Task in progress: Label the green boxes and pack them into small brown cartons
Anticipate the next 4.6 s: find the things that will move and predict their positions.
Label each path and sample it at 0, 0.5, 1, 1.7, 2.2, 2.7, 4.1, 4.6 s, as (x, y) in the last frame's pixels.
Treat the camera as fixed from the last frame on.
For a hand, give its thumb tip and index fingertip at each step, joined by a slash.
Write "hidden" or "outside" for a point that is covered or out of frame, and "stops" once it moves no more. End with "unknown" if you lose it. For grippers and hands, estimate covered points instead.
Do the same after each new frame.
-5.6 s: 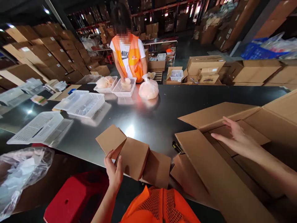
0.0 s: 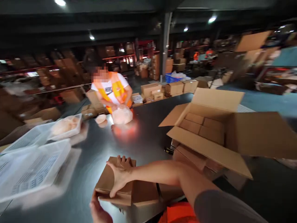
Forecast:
small brown cardboard box: (116, 180) (200, 118) (189, 128) (191, 128) (191, 128) (192, 128) stops
left hand: (92, 199)/(99, 185) (143, 172)/(134, 168) unknown
right hand: (114, 199)/(108, 161) (197, 130)/(198, 97) (185, 132)/(185, 121) (183, 131)/(179, 122) (188, 136)/(180, 123) (187, 136)/(179, 123) (190, 133)/(180, 122) (184, 128)/(178, 124)

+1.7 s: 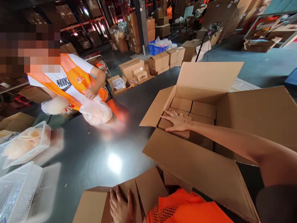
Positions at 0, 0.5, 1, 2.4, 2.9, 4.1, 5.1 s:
left hand: (127, 189)/(115, 186) (145, 161)/(138, 147) (180, 169)/(176, 149) (187, 150)/(174, 138) (186, 150)/(173, 140) (190, 150)/(175, 139) (184, 150)/(175, 138)
right hand: (165, 129)/(160, 116) (171, 136)/(161, 118) (170, 136)/(160, 118) (174, 130)/(161, 116) (165, 127)/(158, 121) (159, 126)/(161, 124) (159, 131)/(157, 123)

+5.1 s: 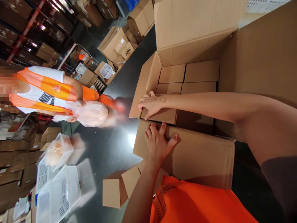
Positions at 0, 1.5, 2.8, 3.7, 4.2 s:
left hand: (175, 134)/(164, 123) (174, 135)/(165, 124) (177, 136)/(166, 123) (156, 165)/(149, 154) (121, 221)/(116, 213)
right hand: (145, 120)/(142, 111) (173, 122)/(167, 124) unknown

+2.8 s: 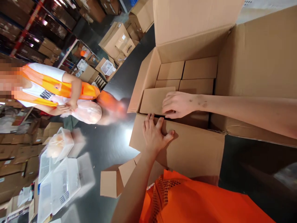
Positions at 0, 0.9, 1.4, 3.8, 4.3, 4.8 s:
small brown cardboard box: hidden (159, 101) (159, 99) (150, 107) stops
small brown cardboard box: (155, 171) (155, 171) (155, 171) (178, 103) (198, 101) (193, 111)
left hand: (172, 130)/(162, 118) (150, 157)/(144, 146) (116, 208)/(112, 201) unknown

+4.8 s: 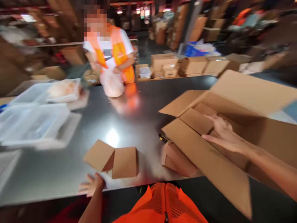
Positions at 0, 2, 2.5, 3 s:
small brown cardboard box: (125, 162) (225, 105) (206, 111) hidden
right hand: (198, 132)/(200, 116) (217, 107)/(225, 88) (194, 107)/(197, 101) (143, 108)/(146, 96)

